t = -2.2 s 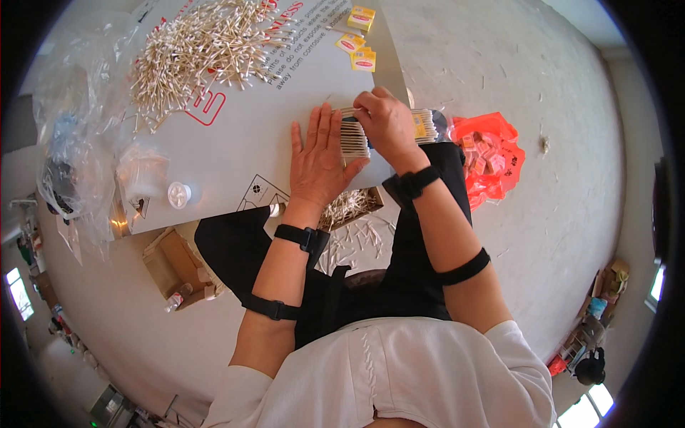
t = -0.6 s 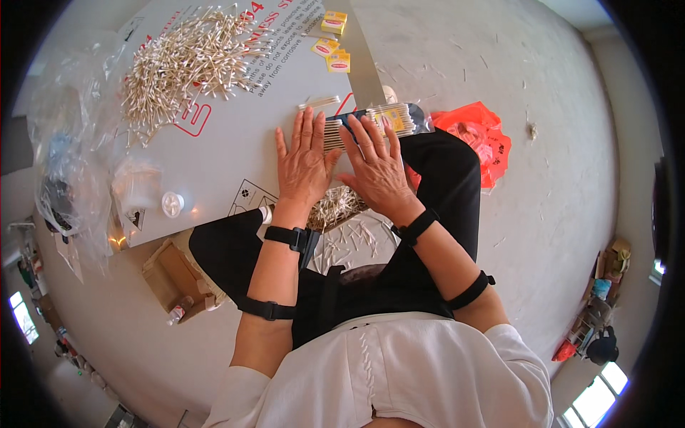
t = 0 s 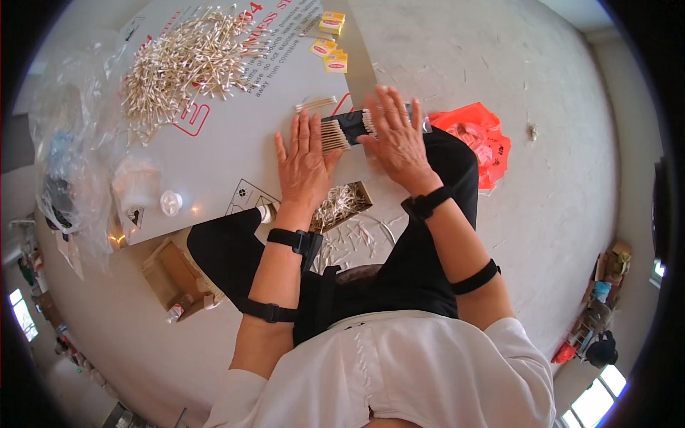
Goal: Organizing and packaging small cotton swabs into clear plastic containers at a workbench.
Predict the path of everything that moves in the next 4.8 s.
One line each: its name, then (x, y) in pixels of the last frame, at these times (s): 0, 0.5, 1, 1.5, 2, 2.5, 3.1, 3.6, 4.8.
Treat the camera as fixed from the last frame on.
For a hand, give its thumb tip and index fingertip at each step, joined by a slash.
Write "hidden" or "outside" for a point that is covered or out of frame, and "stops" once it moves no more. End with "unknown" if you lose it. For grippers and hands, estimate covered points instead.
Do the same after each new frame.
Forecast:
row of cotton swabs: (336, 131) (340, 130) (356, 125) (360, 123) (363, 122) (380, 121) (386, 119) stops
right hand: (358, 141)/(366, 102) (370, 152)/(381, 107) (370, 153)/(379, 109) (371, 152)/(379, 109) (398, 101)/(387, 99) (398, 105)/(385, 102) (346, 123)/(343, 95) (311, 154)/(307, 121) (306, 146)/(307, 102)

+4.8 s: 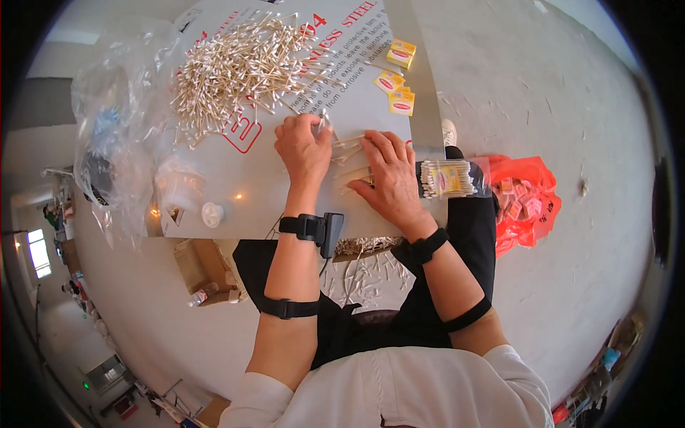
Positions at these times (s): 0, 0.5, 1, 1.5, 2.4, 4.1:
bunch of cotton swabs: (345, 158) (344, 163) (334, 165) (352, 163) (342, 167) (360, 169)
left hand: (327, 129)/(317, 123) (308, 181)/(309, 154) (304, 176)/(302, 169) (326, 147)/(326, 142) (281, 167)/(279, 163) (372, 184)/(345, 143)

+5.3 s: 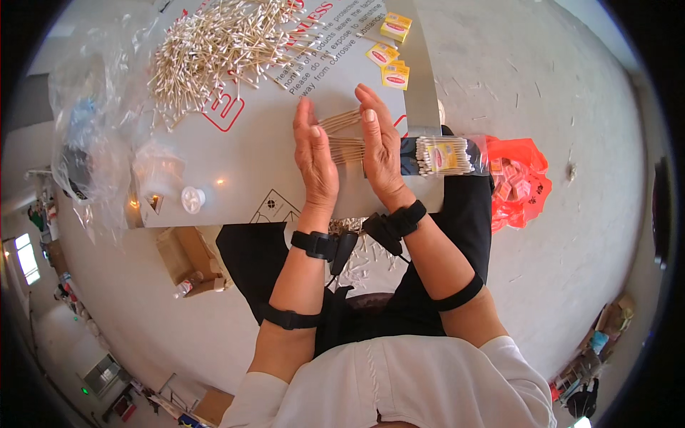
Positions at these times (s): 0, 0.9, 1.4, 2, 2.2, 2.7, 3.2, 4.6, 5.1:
bunch of cotton swabs: (345, 140) (347, 143) (347, 142) (349, 149) (344, 150) (345, 147) (348, 146) (353, 154) (356, 154)
left hand: (310, 126)/(300, 99) (322, 150)/(329, 128) (326, 138)/(330, 132) (354, 155)/(331, 118) (302, 123)/(290, 99) (307, 118)/(308, 94) (367, 192)/(341, 142) (315, 128)/(317, 103) (364, 175)/(339, 130)
right hand: (369, 111)/(358, 91) (401, 112)/(381, 101) (396, 113)/(380, 101) (399, 127)/(387, 107) (381, 129)/(375, 108) (375, 106)/(367, 89) (407, 122)/(388, 110) (386, 124)/(375, 106) (370, 137)/(374, 139)

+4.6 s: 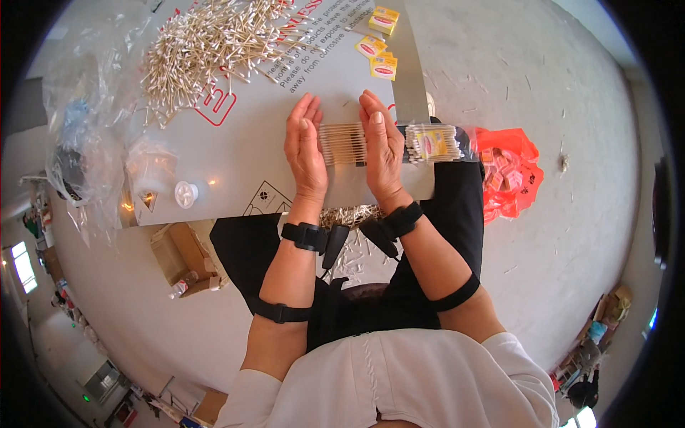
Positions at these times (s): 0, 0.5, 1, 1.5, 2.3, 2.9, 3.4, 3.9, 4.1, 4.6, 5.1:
left hand: (304, 119)/(307, 96) (354, 165)/(328, 121) unknown
right hand: (374, 114)/(363, 97) (359, 127)/(363, 129) (362, 127)/(365, 129) (371, 200)/(376, 200) (356, 183)/(352, 175) (380, 125)/(371, 103) (400, 130)/(392, 113) (381, 160)/(379, 154) (374, 163)/(372, 159) (374, 162)/(373, 156) (372, 158)/(372, 151)

